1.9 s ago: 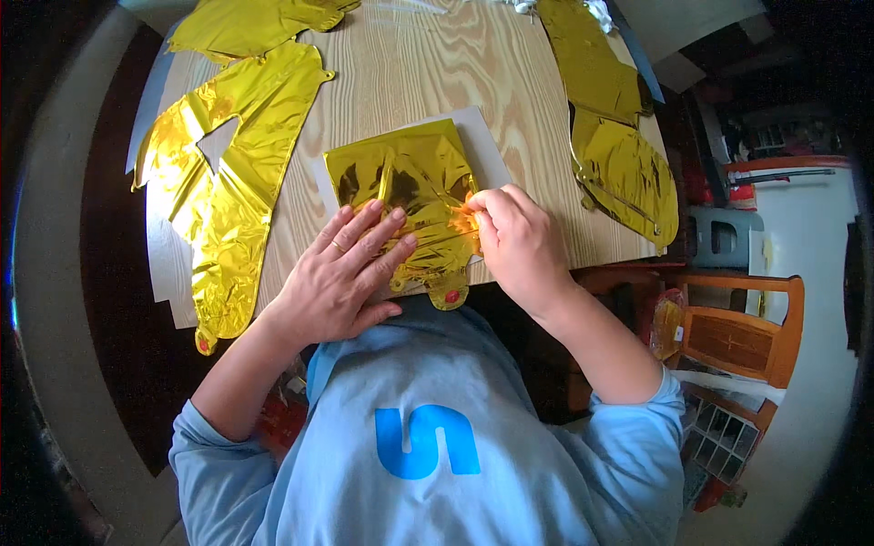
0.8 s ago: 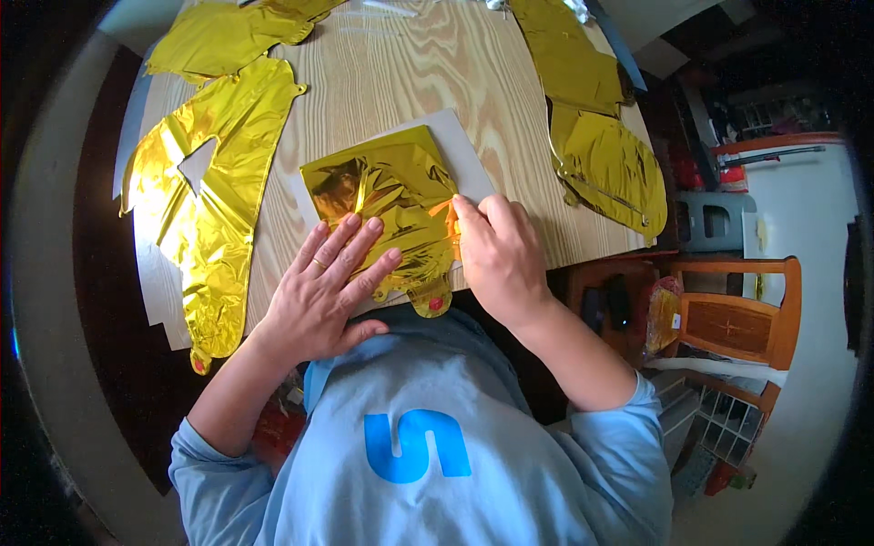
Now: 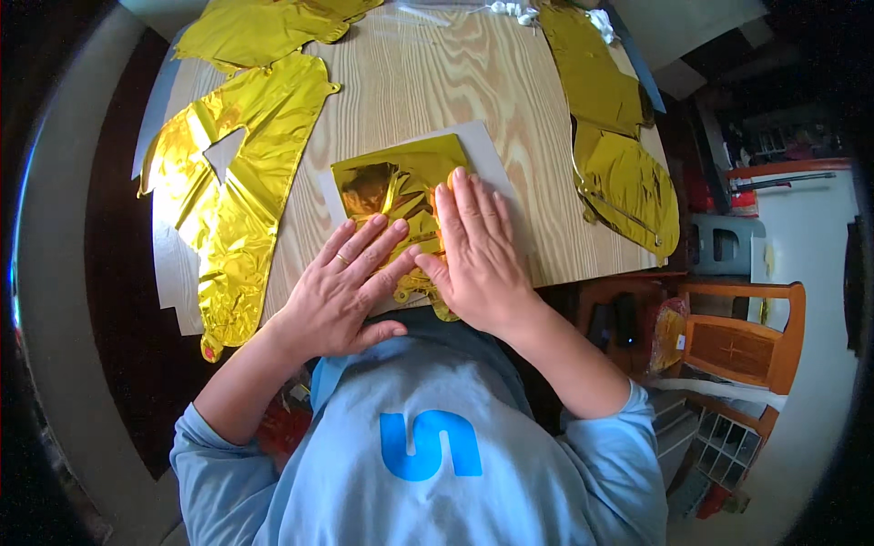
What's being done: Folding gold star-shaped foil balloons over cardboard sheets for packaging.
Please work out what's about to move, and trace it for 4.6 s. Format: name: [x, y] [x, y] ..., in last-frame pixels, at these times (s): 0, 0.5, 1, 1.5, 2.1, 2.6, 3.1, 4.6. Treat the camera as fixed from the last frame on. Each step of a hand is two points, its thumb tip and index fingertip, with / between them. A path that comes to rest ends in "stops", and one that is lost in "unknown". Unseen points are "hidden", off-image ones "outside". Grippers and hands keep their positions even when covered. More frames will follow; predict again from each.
folded gold foil balloon: [408, 216] [403, 227] [398, 226] [417, 227] [405, 226] [400, 222] [391, 220] [416, 214]
grey cardboard sheet: [419, 209] [419, 209] [419, 209] [416, 221] [403, 221] stops
left hand: [407, 328]/[416, 248] [388, 157]/[373, 143] [362, 165]/[351, 155] [368, 168]/[363, 157] [411, 238]/[380, 170] [393, 232]/[367, 159] [380, 219]/[355, 156] [386, 231]/[359, 159]
right hand: [422, 256]/[449, 185] [424, 268]/[428, 200] [406, 214]/[411, 152] [418, 210]/[421, 149] [405, 210]/[411, 147] [401, 202]/[415, 142] [384, 203]/[388, 143] [465, 155]/[469, 173]

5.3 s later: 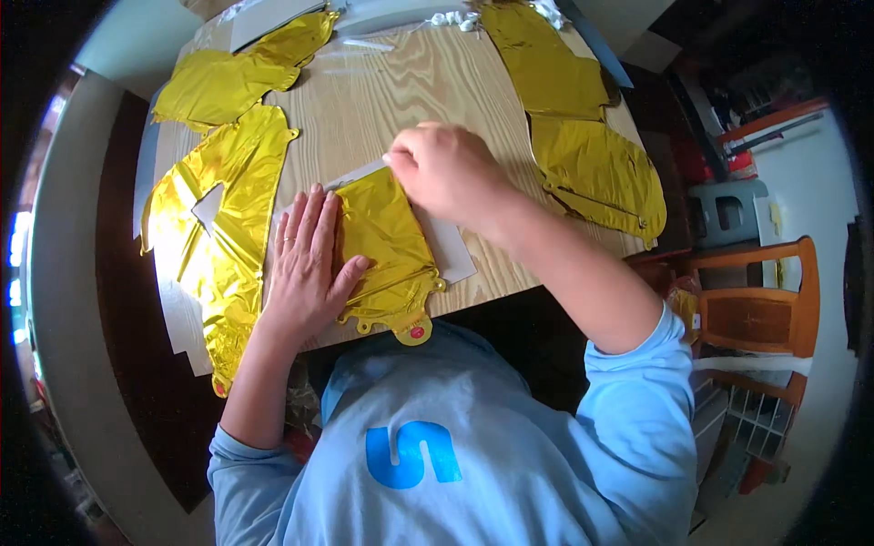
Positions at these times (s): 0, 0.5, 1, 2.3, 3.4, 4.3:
folded gold foil balloon: [382, 246] [363, 250] [378, 252] [383, 249] [381, 238] [380, 237]
right hand: [389, 166]/[404, 155] [382, 236]/[380, 168] [385, 239]/[373, 172] [397, 227]/[393, 162] [416, 152]/[419, 154] [422, 151]/[423, 162]

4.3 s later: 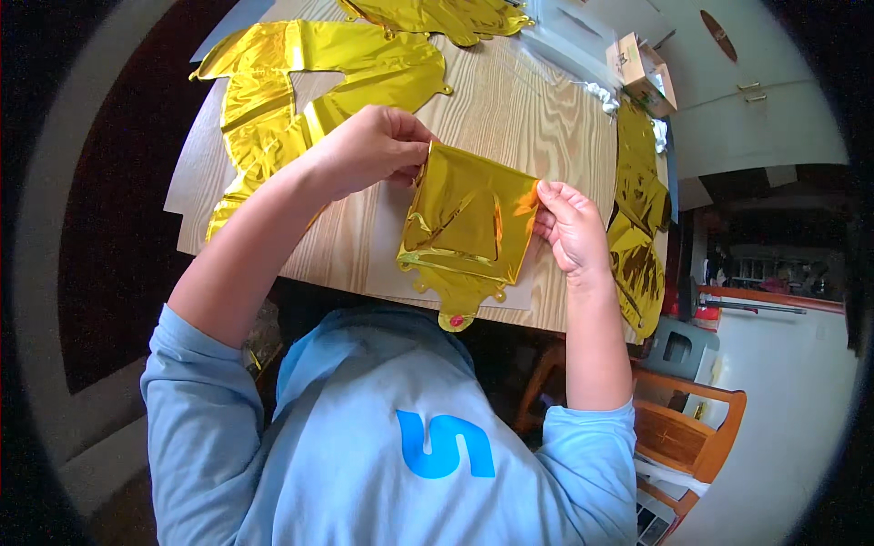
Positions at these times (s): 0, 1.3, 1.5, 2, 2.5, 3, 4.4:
folded gold foil balloon: [468, 225] [442, 229] [439, 227] [440, 229] [438, 231] [443, 233] [444, 237]
left hand: [431, 151]/[434, 155] [403, 139]/[409, 148] [398, 137]/[404, 145] [401, 143]/[404, 154] [404, 144]/[408, 154] [424, 139]/[414, 156] [417, 162]/[390, 161]
right hand: [544, 181]/[535, 189] [524, 195]/[513, 184] [523, 188]/[512, 184] [521, 183]/[510, 190] [510, 185]/[505, 193] [511, 186]/[507, 197] [444, 229]/[466, 171]

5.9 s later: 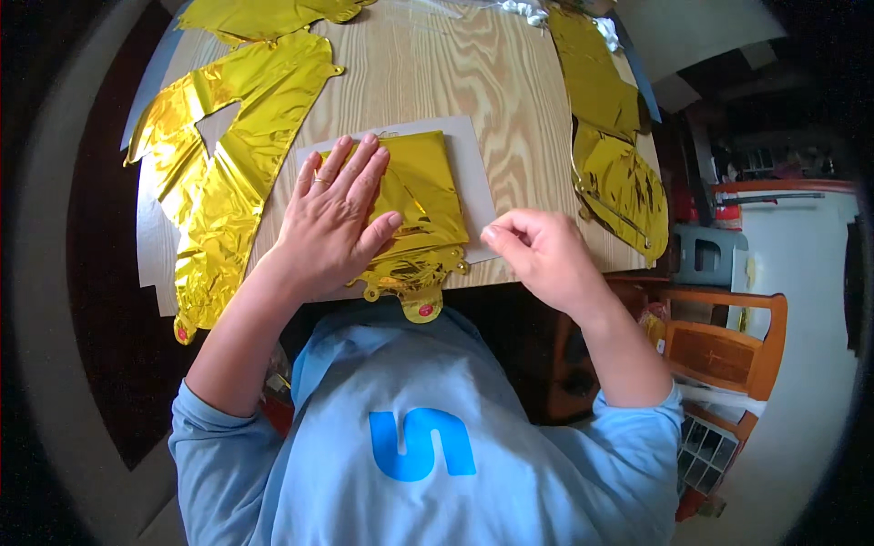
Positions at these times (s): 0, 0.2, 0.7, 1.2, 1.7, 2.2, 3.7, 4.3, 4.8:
right hand: [489, 229]/[490, 235] [473, 230]/[470, 240] [469, 225]/[467, 226] [460, 223]/[462, 223] [451, 213]/[451, 220] [448, 212]/[450, 225] [449, 217]/[454, 224] [451, 209]/[455, 194] [451, 203]/[456, 179]

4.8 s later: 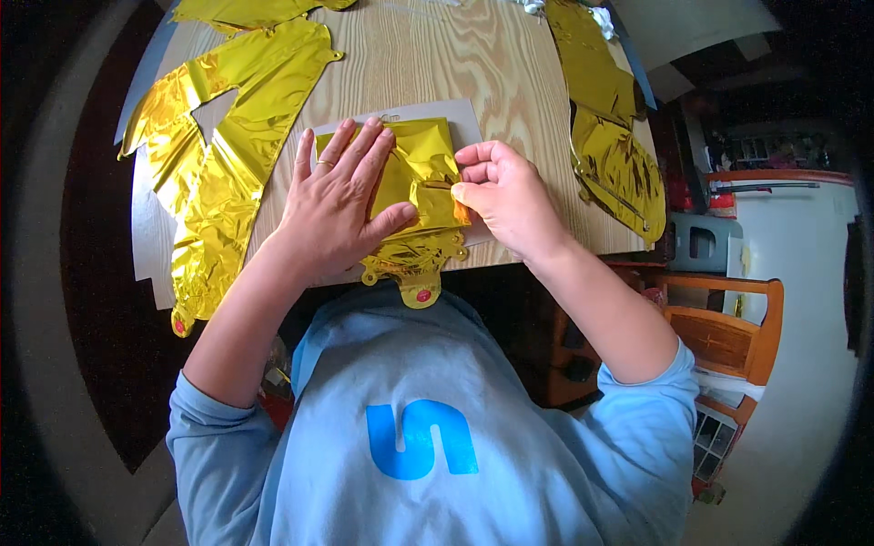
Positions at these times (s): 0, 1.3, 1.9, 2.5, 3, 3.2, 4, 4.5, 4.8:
left hand: [407, 208]/[383, 131] [420, 212]/[399, 130] [425, 207]/[398, 131] [430, 207]/[409, 131] [423, 209]/[401, 129] [419, 220]/[396, 135] [410, 216]/[372, 130] [451, 227]/[395, 146] [432, 230]/[383, 148]
right hand: [453, 186]/[457, 163] [464, 182]/[464, 167] [450, 206]/[455, 185] [472, 171]/[472, 140] [424, 165]/[432, 118] [425, 166]/[433, 117] [431, 169]/[435, 118] stops

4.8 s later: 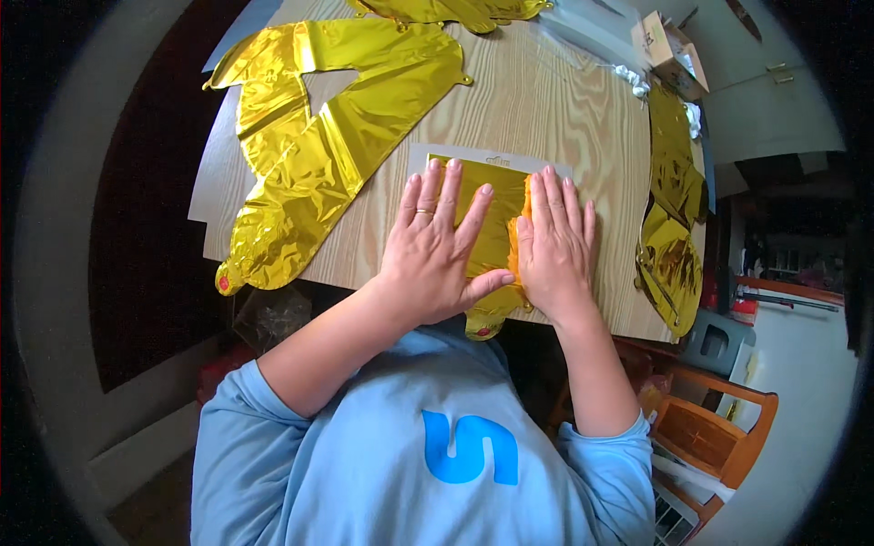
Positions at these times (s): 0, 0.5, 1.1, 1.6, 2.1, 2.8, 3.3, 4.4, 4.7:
small white ribbon bundle: hidden hidden hidden hidden hidden hidden hidden [626, 93] [608, 163]
left hand: [508, 276]/[487, 186] [481, 235]/[461, 157] [495, 244]/[502, 177] [485, 225]/[483, 154] [423, 274]/[455, 246] [419, 256]/[456, 227] [421, 262]/[454, 233] [428, 256]/[456, 229] [427, 255]/[455, 227]
right hand: [521, 222]/[539, 176] [518, 217]/[538, 173] [524, 212]/[545, 170] [523, 207]/[547, 165] [524, 213]/[542, 170] [594, 194]/[583, 175] [635, 99]/[635, 96] [625, 91]/[633, 97] [615, 168]/[617, 168]

